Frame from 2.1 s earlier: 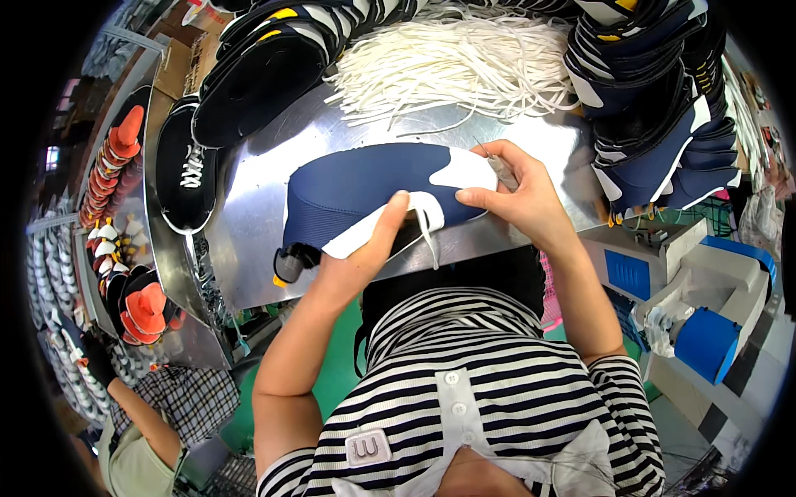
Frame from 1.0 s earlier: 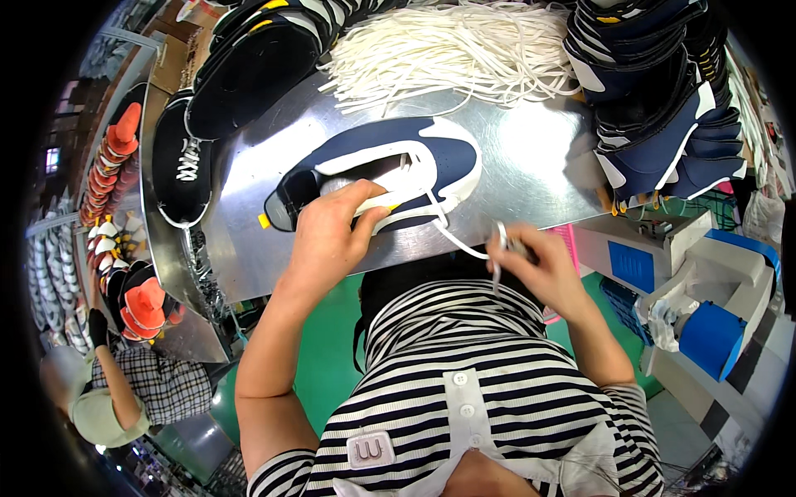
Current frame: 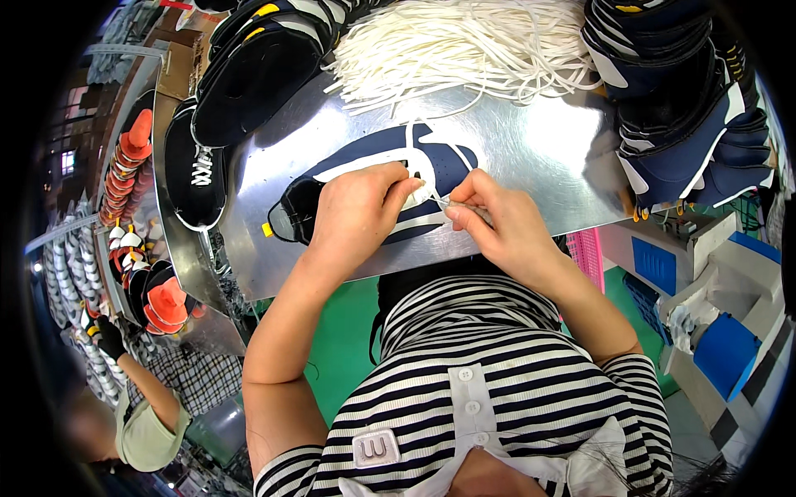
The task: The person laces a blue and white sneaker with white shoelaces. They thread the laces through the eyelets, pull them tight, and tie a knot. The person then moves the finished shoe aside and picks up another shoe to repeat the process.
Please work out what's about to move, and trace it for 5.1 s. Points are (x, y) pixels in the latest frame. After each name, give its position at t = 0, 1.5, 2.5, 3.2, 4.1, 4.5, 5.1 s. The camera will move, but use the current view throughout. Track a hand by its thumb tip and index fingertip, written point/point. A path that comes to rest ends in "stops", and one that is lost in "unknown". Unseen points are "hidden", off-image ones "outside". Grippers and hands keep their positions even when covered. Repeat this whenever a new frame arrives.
navy and white sneaker upper: (376, 184) (387, 200) (402, 174) (388, 181) (478, 162) (502, 177) (459, 212)
white shoelace: (420, 155) (443, 237) (399, 202) (432, 195) (517, 186) (543, 217) (535, 215)
lacing hook tool: (470, 211) (499, 156) (517, 156) (481, 175) (570, 165) (575, 173) (585, 188)
left hand: (418, 185)/(400, 185) (418, 207)/(417, 206) (338, 260)/(331, 256) (365, 198)/(372, 196) (419, 217)/(423, 189) (460, 207)/(469, 186) (464, 189)/(460, 231)
right hand: (449, 211)/(459, 204) (452, 173)/(478, 136) (492, 157)/(514, 135) (450, 178)/(458, 181) (546, 160)/(555, 181) (569, 213)/(561, 191) (542, 187)/(536, 175)

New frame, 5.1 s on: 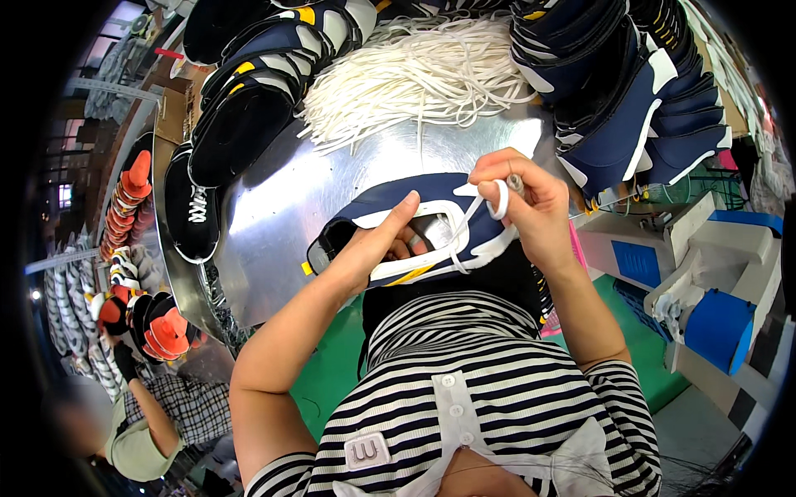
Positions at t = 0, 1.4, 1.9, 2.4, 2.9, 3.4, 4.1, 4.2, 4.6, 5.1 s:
navy and white sneaker upper: (417, 229) (402, 215) (406, 221) (407, 220) (405, 215) (398, 217) (398, 218) (399, 218) (389, 214) (380, 211)
white shoelace: (470, 217) (426, 193) (436, 184) (446, 192) (445, 232) (444, 243) (446, 242) (448, 240) (441, 227) (427, 220)
lacing hook tool: (514, 185) (469, 157) (447, 95) (479, 81) (470, 224) (473, 226) (472, 225) (472, 226) hidden hidden
left hand: (418, 208)/(420, 246) (414, 213)/(429, 230) (425, 225)/(436, 231) (420, 215)/(437, 234) (418, 218)/(432, 219) (427, 226)/(430, 222) (426, 226)/(427, 224) (425, 224)/(430, 219) (409, 208)/(419, 232) (409, 211)/(404, 201)
right hand: (473, 191)/(466, 182) (447, 152)/(451, 149) (410, 113)/(423, 88) (424, 84)/(450, 18) (440, 229)/(444, 236) (457, 227)/(464, 231) (454, 226)/(464, 203) (454, 225)/(464, 200) (461, 202)/(461, 182) (420, 175)/(427, 171)

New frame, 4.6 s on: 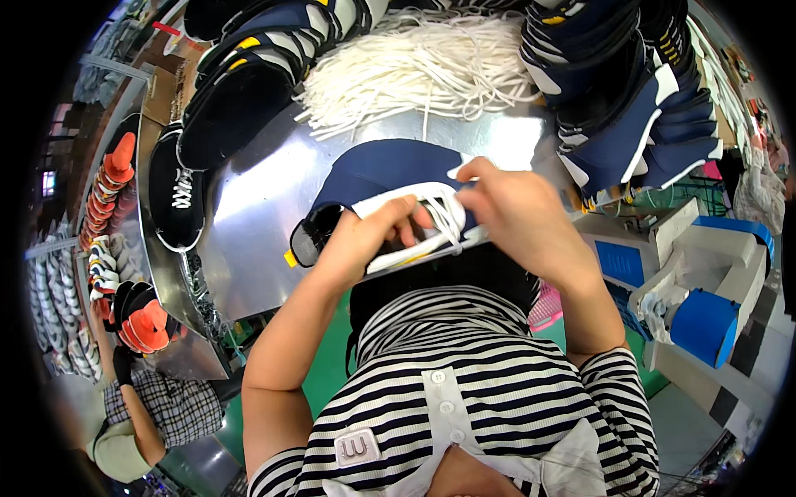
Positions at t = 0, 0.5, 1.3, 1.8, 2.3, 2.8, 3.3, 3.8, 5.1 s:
navy and white sneaker upper: (392, 205) (380, 203) (377, 201) (384, 201) (378, 204) (370, 211) (365, 227) (374, 217) (368, 200)
white shoelace: (444, 221) (427, 214) (425, 211) (405, 209) (412, 227) (421, 242) (405, 236) (413, 239) (396, 195)
lacing hook tool: hidden hidden (439, 153) (433, 234) (450, 237) (416, 203) (406, 198) (418, 212) (439, 222)
left hand: (412, 200)/(421, 225) (409, 204)/(402, 193) (394, 235)/(383, 225) (398, 232)/(375, 221) (395, 244)/(379, 237) (402, 258)/(388, 252) (390, 222)/(363, 202) (385, 224)/(364, 208) (387, 233)/(370, 211)
right hand: (467, 196)/(468, 176) (422, 167)/(429, 164) (430, 153)/(431, 147) (426, 236)/(432, 232) (439, 239)/(444, 225) (400, 212)/(392, 191) (384, 209)/(381, 193) (407, 215)/(418, 208) (430, 238)/(433, 224)

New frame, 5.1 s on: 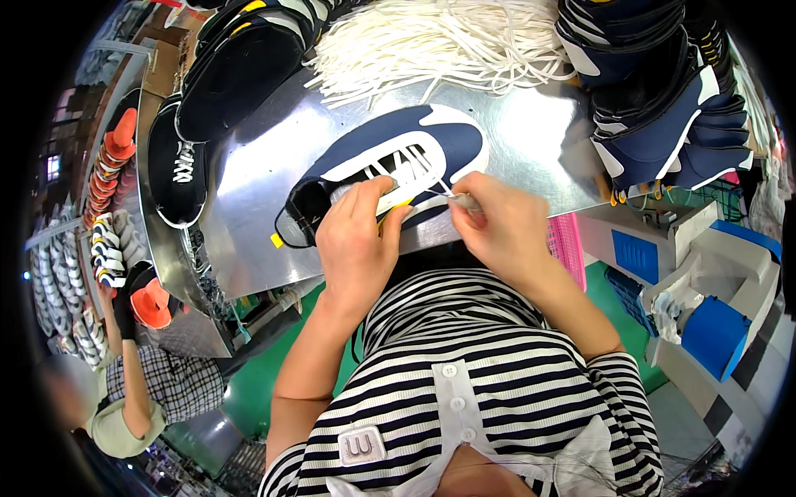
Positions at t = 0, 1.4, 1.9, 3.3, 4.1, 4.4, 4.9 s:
navy and white sneaker upper: (386, 171) (382, 158) (393, 151) (396, 151) (364, 124) (389, 128) (395, 151)
white shoelace: (417, 168) (426, 147) (429, 140) (438, 128) (423, 143) (434, 145) (431, 157)
lacing hook tool: (463, 200) (470, 136) (477, 191) (466, 159) (480, 259) (486, 169) (477, 206)
left hand: (405, 208)/(387, 184) (419, 186)/(408, 167) (425, 179)/(400, 169) (430, 185)/(409, 175) (399, 158)/(381, 147) (428, 177)/(418, 163) (417, 178)/(410, 164)
right hand: (452, 216)/(456, 202) (433, 133)/(437, 129) (462, 189)/(469, 182) (443, 159)/(447, 147) (477, 265)/(470, 247) (453, 173)/(452, 165) (452, 215)/(450, 202)

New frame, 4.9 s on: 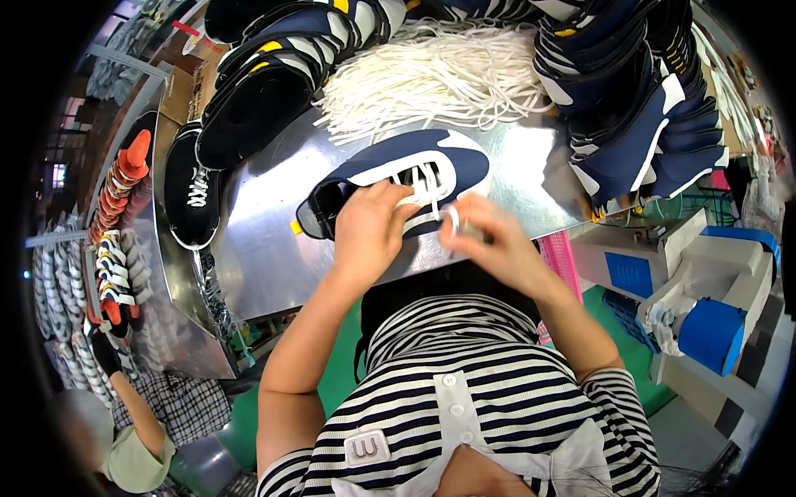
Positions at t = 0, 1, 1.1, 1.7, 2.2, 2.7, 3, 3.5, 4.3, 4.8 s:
navy and white sneaker upper: (396, 184) (400, 181) (402, 181) (398, 194) (391, 207) (392, 212) (384, 212) (389, 209) stops
white shoelace: (427, 189) (430, 176) (432, 176) (432, 223) (429, 223) (422, 219) (426, 220) (425, 222) (414, 217) (413, 215)
lacing hook tool: (468, 230) (469, 214) (471, 214) (526, 194) (432, 179) (450, 180) (435, 179) (442, 203) (459, 181) (461, 181)
left hand: (414, 208)/(409, 195) (428, 205)/(406, 199) (428, 207)/(408, 199) (418, 234)/(410, 226) (419, 241)/(414, 233) (412, 220)/(383, 189) (408, 207)/(379, 186) (408, 210)/(386, 188) (388, 209)/(373, 186) (400, 227)/(379, 187)
right hand: (445, 239)/(444, 228) (459, 213)/(464, 208) (458, 212)/(463, 208) (501, 191)/(505, 176) (418, 190)/(413, 172) (423, 197)/(425, 184) (410, 189)/(413, 180) (433, 211)/(438, 198) (444, 194)/(448, 173) (434, 189)/(432, 175)

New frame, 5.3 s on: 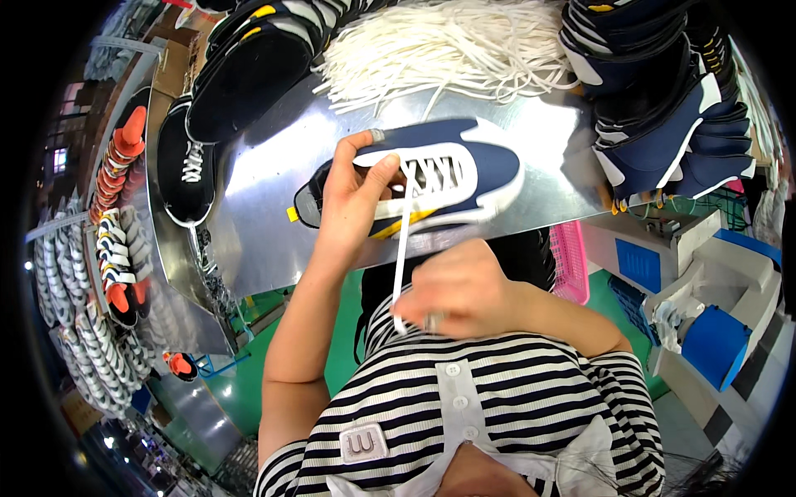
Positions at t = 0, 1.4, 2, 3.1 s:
navy and white sneaker upper: (413, 178) (403, 175) (405, 189) (412, 196)
white shoelace: (410, 205) (428, 173) (446, 196) (444, 197)
lacing hook tool: (434, 321) (463, 222) (484, 152) (478, 169)
left hand: (395, 159)/(377, 141) (418, 209)/(401, 190) (429, 233)/(420, 218) (409, 198)/(403, 183)
right hand: (406, 314)/(406, 313) (446, 221)/(456, 215) (466, 158)/(472, 145) (455, 181)/(456, 178)

